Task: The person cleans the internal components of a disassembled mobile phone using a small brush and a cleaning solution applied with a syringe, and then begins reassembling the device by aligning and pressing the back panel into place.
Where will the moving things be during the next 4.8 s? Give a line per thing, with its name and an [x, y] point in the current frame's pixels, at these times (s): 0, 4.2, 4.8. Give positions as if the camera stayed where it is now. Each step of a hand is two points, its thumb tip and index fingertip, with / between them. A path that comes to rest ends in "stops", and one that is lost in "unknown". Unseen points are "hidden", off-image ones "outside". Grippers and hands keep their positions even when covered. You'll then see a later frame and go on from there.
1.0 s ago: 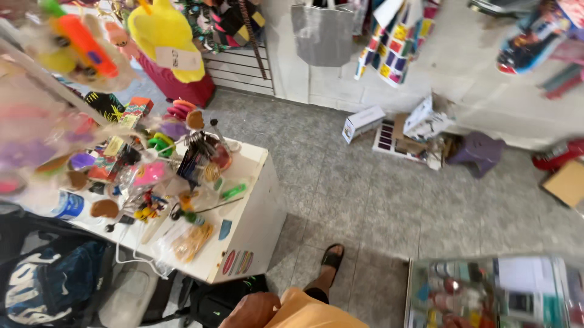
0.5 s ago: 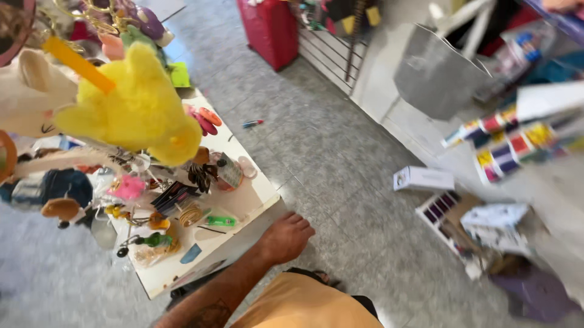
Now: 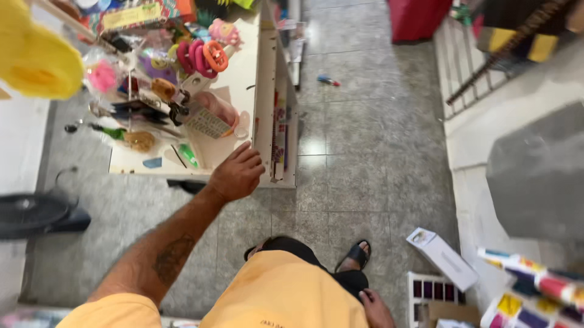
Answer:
left hand: [263, 178]/[261, 176] [151, 325]/[152, 324] [82, 319]/[89, 322]

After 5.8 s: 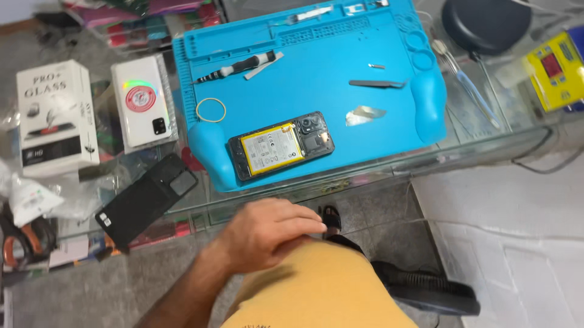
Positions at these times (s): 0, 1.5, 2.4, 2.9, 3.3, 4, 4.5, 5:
opened black phone with yellow-edged battery: [281, 146] [277, 143] [286, 153] [289, 144] [295, 150] [309, 150] [308, 153] [296, 151]
left hand: [312, 244]/[323, 234] [288, 169]/[278, 154] [281, 195]/[270, 138] [280, 174]/[273, 142] [278, 157]/[269, 149] [288, 166]/[295, 163] [285, 176]/[290, 165] [286, 171]/[274, 164]
right hand: [383, 304]/[378, 313] [360, 149]/[365, 158] [441, 152]/[421, 158] [342, 146]/[345, 134] [351, 156]/[354, 142] [388, 135]/[394, 116] [379, 134]/[388, 119] [383, 136]/[390, 126]

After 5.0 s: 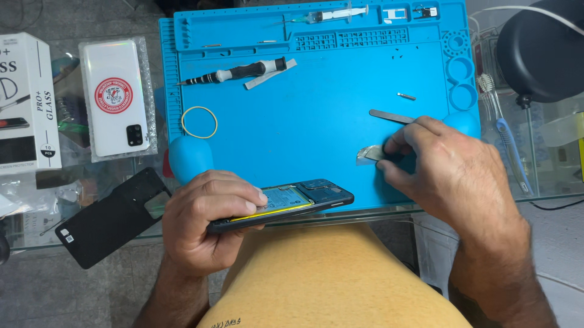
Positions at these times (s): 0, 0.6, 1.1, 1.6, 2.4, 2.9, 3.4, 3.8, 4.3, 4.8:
opened black phone with yellow-edged battery: [281, 203] [288, 201] [316, 204] [328, 203] [337, 203] [342, 203] [342, 209] [338, 212] [340, 215] [345, 214]
left hand: [266, 222]/[253, 213] [273, 221]/[261, 212] [289, 222]/[296, 214] [293, 210]/[317, 209] [300, 209]/[323, 209] [313, 201]/[331, 210] [332, 221]/[332, 222] [329, 230]/[330, 226] [337, 240]/[337, 235] [342, 235]/[340, 236]
right hand: [387, 169]/[398, 157] [394, 196]/[397, 193] [380, 206]/[381, 204] [374, 195]/[375, 199] [372, 194]/[376, 198] [374, 189]/[377, 195] [384, 198]/[384, 199] [381, 196]/[383, 201] [388, 201]/[392, 200] [381, 201]/[385, 201]

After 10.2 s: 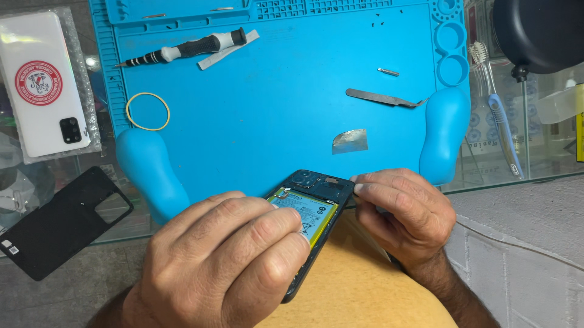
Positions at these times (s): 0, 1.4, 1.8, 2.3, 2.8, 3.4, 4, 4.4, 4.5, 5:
opened black phone with yellow-edged battery: [306, 219] [305, 220] [303, 222] [291, 218] [232, 152] [236, 154] [237, 160] stops
curved metal tweezers: [382, 97] [382, 97] [382, 97] [382, 97] [382, 97] [382, 97] [382, 97] [382, 97] [377, 91] [380, 75]
left hand: [298, 243]/[301, 250] [293, 248]/[302, 252] [292, 250]/[301, 254] [274, 246]/[284, 243] [224, 185]/[210, 182] [230, 176]/[214, 175] [232, 194]/[214, 182] [228, 187]/[215, 184] [228, 189]/[217, 183] [227, 193]/[215, 186]
right hand: [357, 194]/[360, 196] [344, 222]/[351, 214] [343, 226]/[349, 216] [379, 185]/[382, 187] [354, 164]/[323, 152] [367, 153]/[367, 127] [357, 153]/[366, 136] [374, 138]/[367, 125] [384, 140]/[384, 116] [357, 159]/[368, 133]

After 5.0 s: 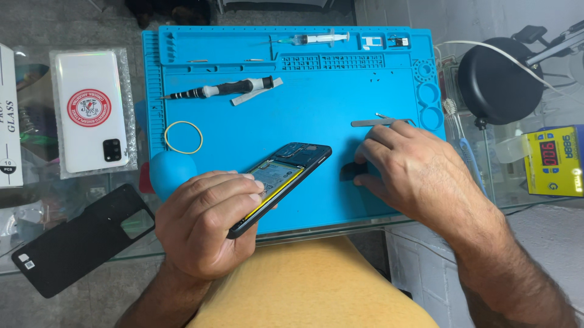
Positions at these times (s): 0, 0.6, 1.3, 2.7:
right hand: [359, 188]/[369, 166] [358, 179]/[367, 177] [358, 181]/[366, 169] [438, 116]/[440, 108]

